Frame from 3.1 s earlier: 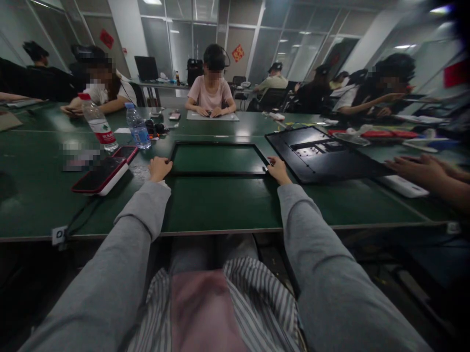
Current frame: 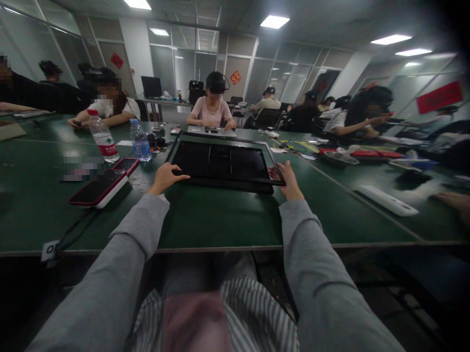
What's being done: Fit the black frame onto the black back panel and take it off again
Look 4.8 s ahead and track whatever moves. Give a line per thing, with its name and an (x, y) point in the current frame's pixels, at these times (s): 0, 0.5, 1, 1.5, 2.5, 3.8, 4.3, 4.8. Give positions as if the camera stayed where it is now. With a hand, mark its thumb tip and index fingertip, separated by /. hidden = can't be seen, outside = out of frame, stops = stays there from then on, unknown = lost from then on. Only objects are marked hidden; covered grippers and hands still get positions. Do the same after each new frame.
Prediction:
black rectangular bezel frame: (224, 160) (223, 162) (221, 163) (215, 166) (220, 171) (315, 170) (285, 154) (254, 138)
black plastic back panel: (222, 166) (222, 166) (221, 164) (215, 166) (221, 171) (316, 171) stops
left hand: (187, 177)/(180, 172) (186, 180)/(182, 178) (176, 169)/(171, 164) (168, 171)/(166, 172) (167, 168)/(167, 168) (161, 171)/(160, 166) (162, 172)/(162, 166) (164, 166)/(162, 162)
right hand: (278, 161)/(276, 166) (266, 173)/(268, 165) (267, 176)/(268, 168) (263, 176)/(263, 167) (264, 174)/(265, 166) (321, 196)/(345, 195) unknown

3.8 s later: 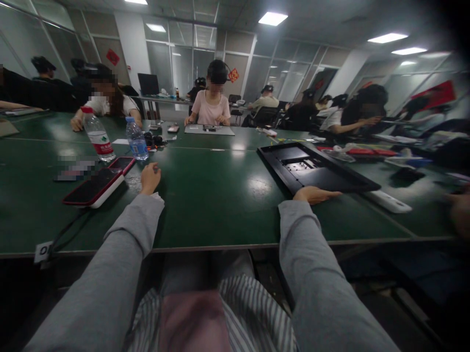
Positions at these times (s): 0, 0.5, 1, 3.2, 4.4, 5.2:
black rectangular bezel frame: (312, 168) (282, 152) (251, 135) (215, 170) (219, 147) (219, 158)
black plastic back panel: (312, 169) (311, 170) (311, 170) (312, 170) hidden (218, 163)
left hand: (158, 170)/(157, 164) (159, 170)/(159, 164) (160, 164)/(159, 160) (188, 180)/(180, 180) (180, 169)/(175, 168) (183, 173)/(181, 171)

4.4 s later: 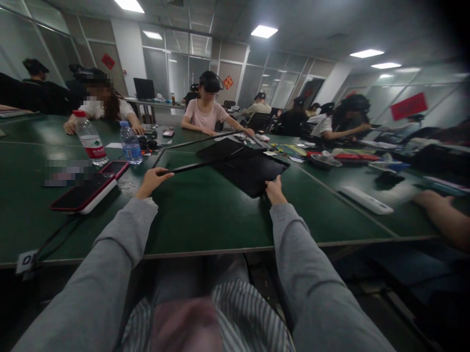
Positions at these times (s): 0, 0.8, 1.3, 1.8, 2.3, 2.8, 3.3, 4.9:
black rectangular bezel frame: (213, 153) (212, 163) (214, 166) (210, 169) (207, 169) (208, 169) (210, 174) (301, 173)
black plastic back panel: hidden (213, 168) (214, 167) (210, 169) (207, 170) (208, 170) (210, 174) (301, 174)
left hand: (174, 174)/(169, 173) (177, 178)/(175, 176) (180, 180)/(176, 179) (169, 172)/(165, 171) (160, 173)/(159, 173) (162, 171)/(160, 174) (159, 173)/(156, 175) (146, 174)/(150, 168)

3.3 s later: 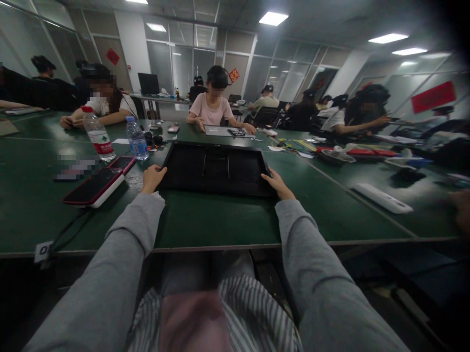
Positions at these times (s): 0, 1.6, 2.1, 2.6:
black rectangular bezel frame: (217, 169) (313, 168) (306, 141) (222, 146)
black plastic back panel: (217, 169) (313, 169) stops
left hand: (166, 168)/(163, 170) (153, 169)/(156, 163) (154, 166)/(157, 162) (163, 161)/(157, 156)

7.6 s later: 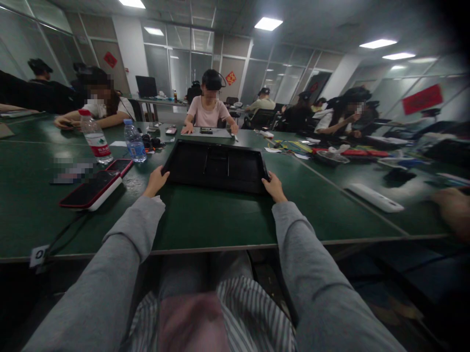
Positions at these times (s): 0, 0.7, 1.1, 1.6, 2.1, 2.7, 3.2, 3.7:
black rectangular bezel frame: (218, 165) (215, 167) (216, 167) (217, 169) (264, 162) (283, 156) (308, 147) (231, 148)
black plastic back panel: (218, 166) (215, 168) (216, 168) (217, 170) (264, 163) (283, 167) (308, 171) (308, 171)
left hand: (171, 172)/(169, 167) (167, 176)/(163, 175) (165, 172)/(163, 173) (160, 170)/(160, 172) (155, 172)/(155, 168) (155, 173)/(155, 169) (155, 173)/(156, 168) (158, 165)/(152, 160)
right hand: (261, 177)/(264, 170) (261, 175)/(263, 167) (260, 174)/(264, 168) (261, 175)/(262, 166) (289, 175)/(303, 170) unknown

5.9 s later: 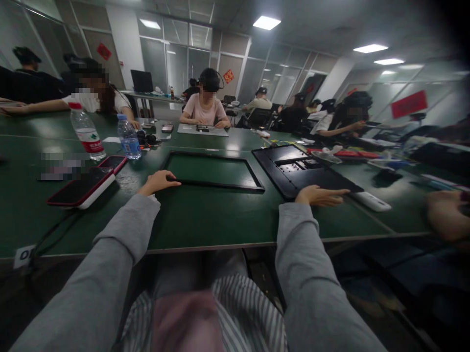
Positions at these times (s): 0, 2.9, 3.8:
black plastic back panel: (303, 171) (214, 168) (213, 168)
left hand: (182, 183)/(175, 181) (161, 170)/(159, 169) (160, 169)/(158, 170)
right hand: (315, 190)/(344, 191) (257, 178)/(259, 167) (257, 177)/(261, 168)

